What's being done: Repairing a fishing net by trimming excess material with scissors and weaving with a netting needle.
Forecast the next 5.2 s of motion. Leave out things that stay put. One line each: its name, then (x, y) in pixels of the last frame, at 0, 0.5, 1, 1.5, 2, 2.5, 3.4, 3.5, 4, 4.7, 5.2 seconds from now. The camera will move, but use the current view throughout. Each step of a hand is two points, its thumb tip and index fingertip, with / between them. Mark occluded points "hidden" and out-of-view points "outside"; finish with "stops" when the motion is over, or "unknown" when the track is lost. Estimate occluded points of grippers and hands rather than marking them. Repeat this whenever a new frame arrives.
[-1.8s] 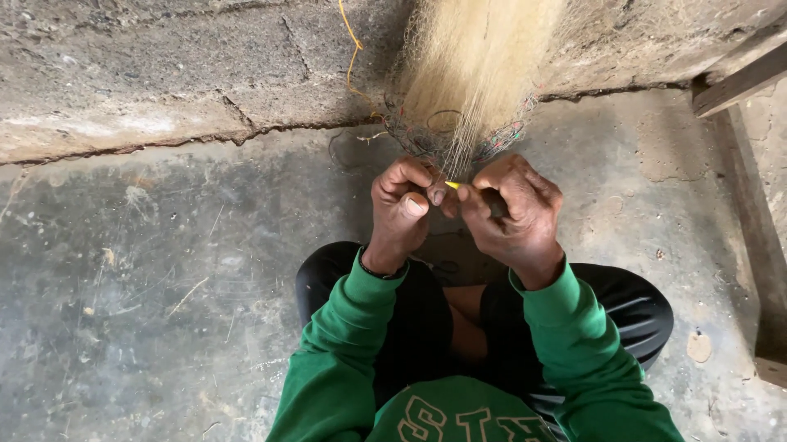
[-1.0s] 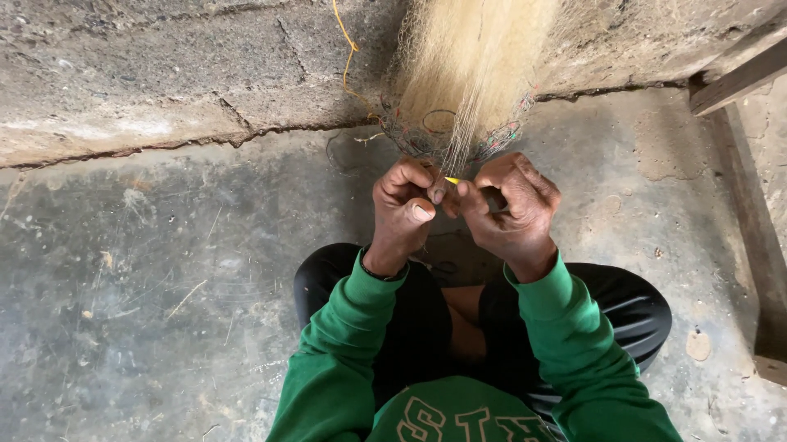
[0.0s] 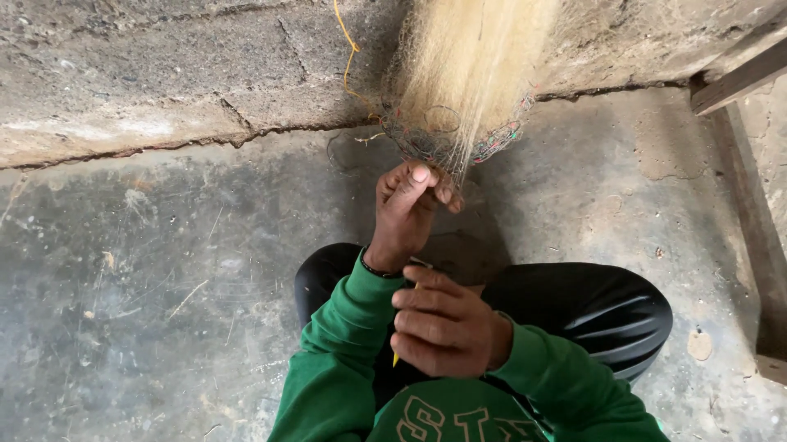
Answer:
yellow netting needle: (398, 344) outside (729, 412) (484, 210) (474, 204) (496, 204) (484, 183) (480, 183) (478, 180) (475, 177) (559, 229)
pale nylon fishing net: (467, 83) (478, 80) (477, 78) (478, 74) (479, 71) (477, 70) (476, 70) (475, 70) (475, 71) (471, 72) (467, 72)
left hand: (424, 173)/(431, 193) (419, 166)/(431, 182) (413, 167)/(417, 176) (433, 173)/(425, 162) (431, 177)/(422, 178) (405, 172)/(396, 169) (396, 185)/(390, 160) (394, 187)/(389, 161) (391, 186)/(387, 159) (394, 188)/(389, 160) (388, 195)/(378, 173)
right hand: (399, 347)/(395, 344) (498, 441)/(477, 441) (786, 411)/(732, 403) (478, 204)/(482, 200) (470, 195)/(469, 194) (493, 193)/(493, 193) (480, 189)/(483, 188) (477, 188)/(481, 189) (470, 188)/(475, 188) (469, 182)/(475, 185) (570, 238)/(564, 232)

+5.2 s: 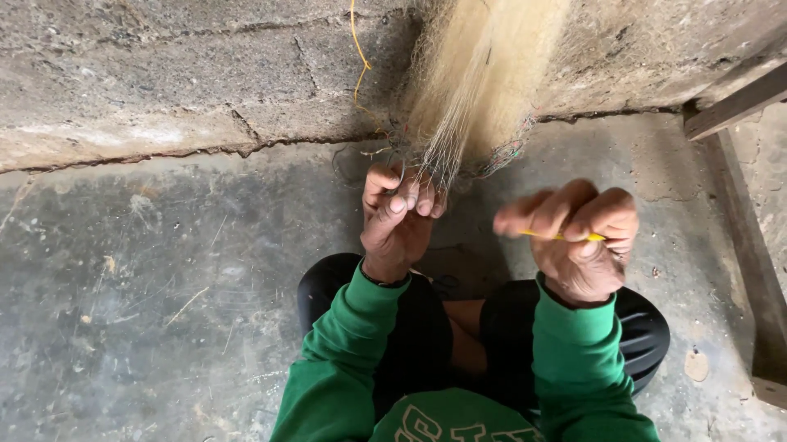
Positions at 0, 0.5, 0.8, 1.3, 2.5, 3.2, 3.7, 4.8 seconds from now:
yellow netting needle: (563, 236) (502, 199) (487, 182) (473, 180) (463, 219) (452, 235) (458, 227) (463, 166)
left hand: (399, 202)/(391, 180) (414, 194)/(403, 179) (406, 206)/(398, 192) (394, 206)/(385, 177) (394, 206)/(407, 181) (413, 235)/(421, 203) (354, 198)/(382, 172) (374, 230)/(399, 189)
right hand: (574, 244)/(567, 238) (512, 202)/(503, 194) (491, 185)/(490, 179) (471, 182)/(473, 178) (457, 227)/(458, 221) (452, 241)/(452, 236) (457, 230)/(459, 224) (482, 157)/(473, 163)

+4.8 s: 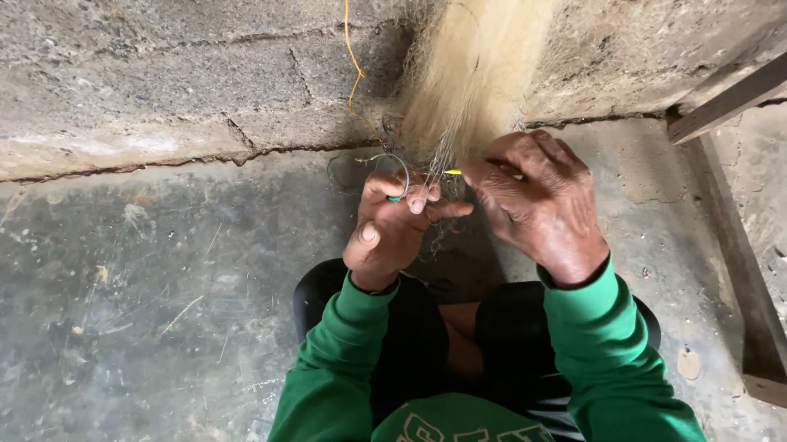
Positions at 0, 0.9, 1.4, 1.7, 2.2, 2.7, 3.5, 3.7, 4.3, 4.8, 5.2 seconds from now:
yellow netting needle: (455, 172) (433, 189) (448, 185) (454, 172) (444, 186) (464, 167) (455, 184) (431, 192) (381, 345) (434, 290) (446, 195)
left hand: (370, 236)/(394, 196) (385, 220)/(406, 181) (379, 220)/(404, 180) (387, 216)/(411, 180) (384, 215)/(408, 177) (380, 219)/(401, 182) (381, 220)/(410, 185) (378, 217)/(408, 182) (414, 212)/(405, 177) (413, 219)/(388, 190) (424, 215)/(396, 193)
right hand: (474, 163)/(465, 169) (438, 183)/(431, 177) (467, 181)/(442, 175) (496, 173)/(453, 151) (471, 178)/(440, 171) (511, 163)/(478, 159) (478, 171)/(468, 172) (450, 190)/(431, 172) (375, 387)/(366, 375) (444, 301)/(431, 295) (450, 200)/(455, 198)

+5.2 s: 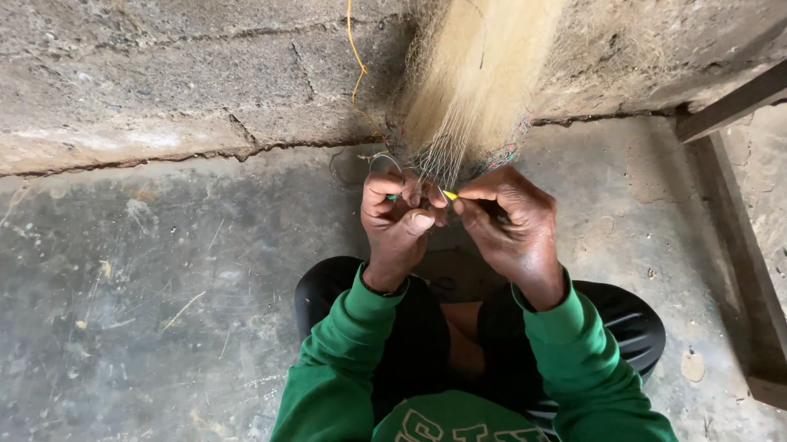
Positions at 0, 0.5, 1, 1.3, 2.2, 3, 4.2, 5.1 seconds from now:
yellow netting needle: (451, 195) (448, 199) (415, 276) (345, 386) outside (349, 415) (448, 180) (418, 163)
left hand: (428, 215)/(399, 192) (431, 214)/(403, 196) (415, 195)/(403, 180) (398, 196)/(404, 178) (391, 193)/(403, 177) (407, 196)/(406, 183) (402, 185)/(426, 193) (416, 171)/(425, 192)
right hand: (455, 200)/(460, 199) (455, 196)/(458, 203) (385, 285)/(386, 287) (332, 389)/(336, 388) outside (358, 416)/(335, 417) (461, 177)/(463, 182) (435, 161)/(423, 164)

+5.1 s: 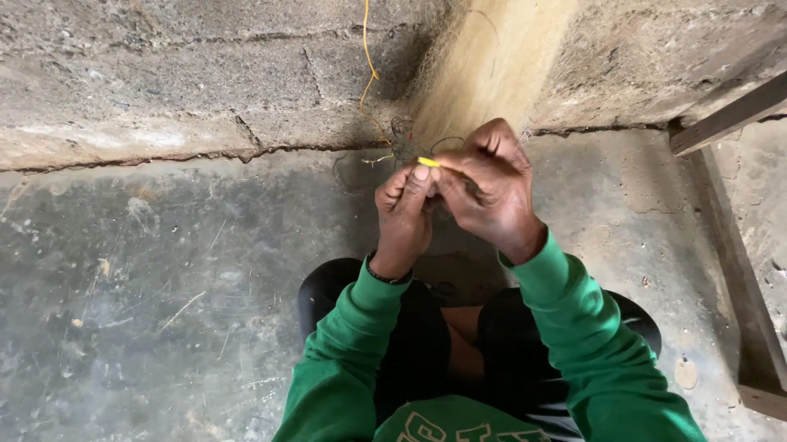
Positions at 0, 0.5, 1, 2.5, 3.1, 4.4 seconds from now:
yellow netting needle: (430, 162) (497, 88) (664, 99) (493, 240) (490, 221) (457, 206)
pale nylon fishing net: (484, 90) (471, 101) (488, 101) (499, 94) (500, 102) (492, 95)
left hand: (424, 171)/(433, 192) (430, 167)/(449, 183) (426, 174)/(441, 181) (388, 214)/(427, 195) (391, 207)/(429, 189) (404, 221)/(433, 183)
right hand: (447, 160)/(436, 162) (506, 70)/(504, 80) (721, 63)/(713, 51) (502, 227)/(503, 224) (499, 222)/(499, 221) (449, 207)/(448, 189)

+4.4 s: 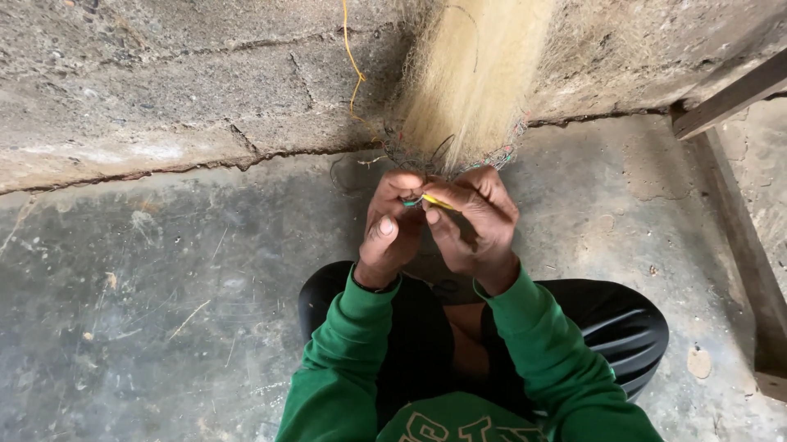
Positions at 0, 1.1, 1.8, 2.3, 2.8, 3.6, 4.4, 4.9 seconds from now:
yellow netting needle: (439, 203) (494, 246) (452, 441) (412, 391) (449, 191) (462, 211) (755, 190) (419, 372)
pale nylon fishing net: (470, 90) (475, 94) (484, 97) (475, 96) (473, 92) (471, 95) (479, 101) (482, 100)
left hand: (389, 220)/(418, 180) (351, 209)/(403, 183) (404, 218)/(417, 186) (424, 209)/(419, 191) (412, 190)/(420, 203) (423, 183)/(433, 188) (428, 207)/(421, 191) (456, 224)/(436, 205)
right hand: (432, 204)/(429, 186) (506, 234)/(498, 230) (458, 441)/(448, 425) (387, 432)/(393, 419) (461, 191)/(462, 197) (457, 202)/(457, 207) (758, 197)/(726, 182) (427, 378)/(417, 370)

